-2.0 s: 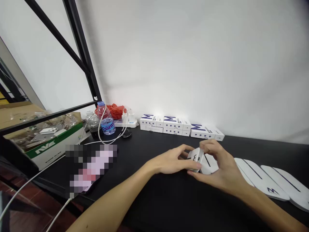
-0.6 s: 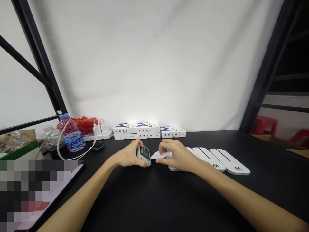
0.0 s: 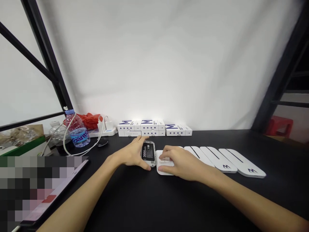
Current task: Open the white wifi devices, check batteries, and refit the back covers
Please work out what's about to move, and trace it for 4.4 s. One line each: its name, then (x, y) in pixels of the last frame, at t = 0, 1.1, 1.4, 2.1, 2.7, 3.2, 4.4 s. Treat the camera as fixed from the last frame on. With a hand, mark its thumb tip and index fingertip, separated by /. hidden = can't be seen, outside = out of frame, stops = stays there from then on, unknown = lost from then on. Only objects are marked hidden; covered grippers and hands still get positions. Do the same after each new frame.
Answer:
white wifi device: (149, 153) (151, 143) (142, 145) (141, 144) (165, 153) (169, 148) (135, 140)
white back cover: (165, 162) (167, 163) (167, 163) (167, 163) (167, 163) (167, 163) (157, 169)
black battery: (148, 151) (164, 151) (176, 137) (177, 132) (170, 143) (169, 145) (135, 138)
left hand: (151, 170)/(151, 138) (156, 156)/(153, 127) (147, 154)/(141, 132) (143, 154)/(142, 130) (168, 170)/(162, 131) (177, 166)/(159, 126) (137, 132)/(134, 129)
right hand: (159, 169)/(160, 163) (162, 154)/(163, 151) (179, 139)/(179, 137) (178, 135)/(180, 134) (169, 136)/(167, 134) (169, 137)/(169, 130) (157, 182)/(148, 170)

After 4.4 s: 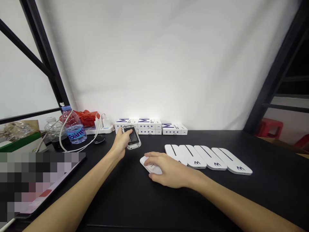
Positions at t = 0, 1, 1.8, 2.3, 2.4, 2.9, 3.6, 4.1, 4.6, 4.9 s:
white wifi device: (131, 137) (149, 149) (151, 147) (156, 158) (154, 160) (147, 149) (127, 150) (119, 152) (118, 149) (118, 149)
white back cover: (151, 166) (158, 144) (151, 147) (156, 158) (153, 160) (146, 149) (127, 150) (123, 149) (118, 148) (118, 148)
black battery: (131, 135) (147, 148) hidden hidden hidden hidden hidden hidden hidden hidden
white wifi device: (174, 154) (174, 154) (174, 154) (174, 154) (174, 154) (174, 154) (176, 157) (171, 156) (149, 145) (150, 151)
white back cover: hidden hidden hidden hidden hidden hidden hidden (168, 156) (148, 145) (151, 151)
left hand: (133, 130)/(130, 127) (154, 136)/(153, 133) (151, 136)/(151, 134) (155, 136)/(155, 144) (154, 136)/(153, 146) (139, 129)/(139, 138) (134, 137)/(129, 140) (134, 136)/(127, 134) (144, 130)/(156, 134) (148, 134)/(151, 139)
right hand: (151, 178)/(143, 167) (160, 141)/(161, 131) (156, 149)/(158, 140) (160, 138)/(169, 150) (158, 140)/(169, 151) (144, 161)/(154, 173) (169, 159)/(164, 149) (170, 166)/(160, 145) (153, 164)/(153, 146) (153, 162)/(145, 149)

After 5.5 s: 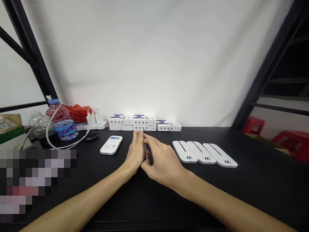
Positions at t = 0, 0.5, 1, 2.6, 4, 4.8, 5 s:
white wifi device: (144, 148) (147, 149) (146, 153) (142, 153) (149, 161) (148, 156) (142, 148)
white back cover: hidden hidden (158, 152) (165, 155) (165, 155) (165, 155) (159, 152)
black battery: hidden hidden (149, 151) (152, 143) (152, 144) (149, 154) (143, 147)
left hand: (142, 131)/(145, 138) (145, 135)/(146, 138) (144, 133)/(148, 136) (139, 131)/(143, 137) (146, 133)/(160, 142) (153, 137)/(153, 141) (146, 132)/(144, 135)
right hand: (149, 159)/(141, 142) (155, 157)/(141, 140) (164, 151)/(156, 145) (156, 143)/(156, 139) (154, 137)/(154, 133) (148, 150)/(152, 137) (151, 145)/(153, 138)

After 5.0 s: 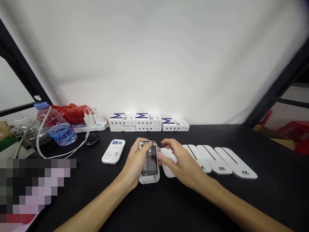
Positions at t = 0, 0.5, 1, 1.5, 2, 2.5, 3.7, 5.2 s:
white wifi device: (149, 162) (136, 158) (153, 170) (147, 177) (156, 196) (143, 175) (134, 158) (136, 173)
white back cover: (168, 162) (171, 156) (153, 161) (147, 153) (152, 169) (138, 161) (131, 148) hidden
black battery: (150, 160) (143, 150) hidden hidden hidden hidden hidden hidden
white wifi device: (197, 158) (197, 158) (197, 158) (197, 158) (197, 158) (197, 158) (175, 148) (180, 157)
left hand: (153, 141)/(150, 144) (142, 137)/(140, 136) (153, 143)/(152, 149) (145, 137)/(144, 140) (148, 139)/(141, 152) (149, 150)/(147, 148) (145, 154)/(132, 146) (118, 137)/(116, 138)
right hand: (159, 157)/(161, 146) (173, 153)/(168, 149) (159, 157)/(162, 154) (151, 160)/(164, 180) (144, 195)/(156, 201) (163, 157)/(169, 155) (173, 148)/(173, 145) (177, 157)/(176, 148)

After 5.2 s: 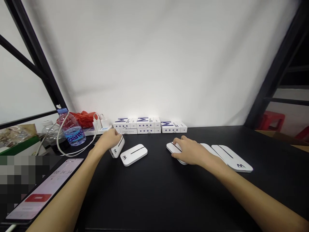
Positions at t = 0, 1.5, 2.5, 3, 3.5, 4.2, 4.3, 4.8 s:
white wifi device: (176, 152) (157, 141) (153, 141) (153, 142) (151, 143) (157, 150) stops
white back cover: hidden (157, 141) (154, 141) (157, 144) (173, 151) (197, 155) stops
black battery: hidden hidden hidden hidden (151, 141) (157, 148) (158, 148) (161, 147)
left hand: (121, 137)/(120, 138) (152, 134)/(163, 135) (156, 138)/(150, 131) (156, 137)/(150, 131) (150, 135)/(154, 138) (155, 136)/(163, 138) (155, 136)/(161, 137) (156, 136)/(159, 138)
right hand: (175, 154)/(174, 146) (159, 144)/(161, 125) (158, 158)/(151, 133) (160, 155)/(152, 132) (174, 145)/(170, 140) (159, 148)/(158, 140) (158, 148)/(159, 140) (154, 155)/(164, 142)

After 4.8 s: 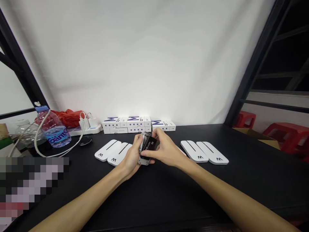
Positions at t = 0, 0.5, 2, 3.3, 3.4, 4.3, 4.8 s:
white wifi device: (144, 150) (138, 146) (147, 153) (148, 149) (148, 149) (148, 160) (138, 151)
white back cover: (182, 152) (182, 152) hidden (150, 144) (148, 147) (148, 160) (137, 151)
black battery: (150, 146) (155, 137) (147, 151) hidden hidden hidden hidden
left hand: (145, 135)/(149, 137) (135, 133)/(147, 138) (149, 142)/(152, 140) (147, 138)/(150, 137) (149, 142)/(151, 137) (147, 139)/(149, 145) (129, 132)/(134, 141)
right hand: (143, 153)/(153, 141) (158, 141)/(156, 138) (148, 143)/(150, 137) (154, 137)/(154, 131) (152, 140)/(151, 134) (149, 135)/(155, 147) (135, 159)/(154, 169)

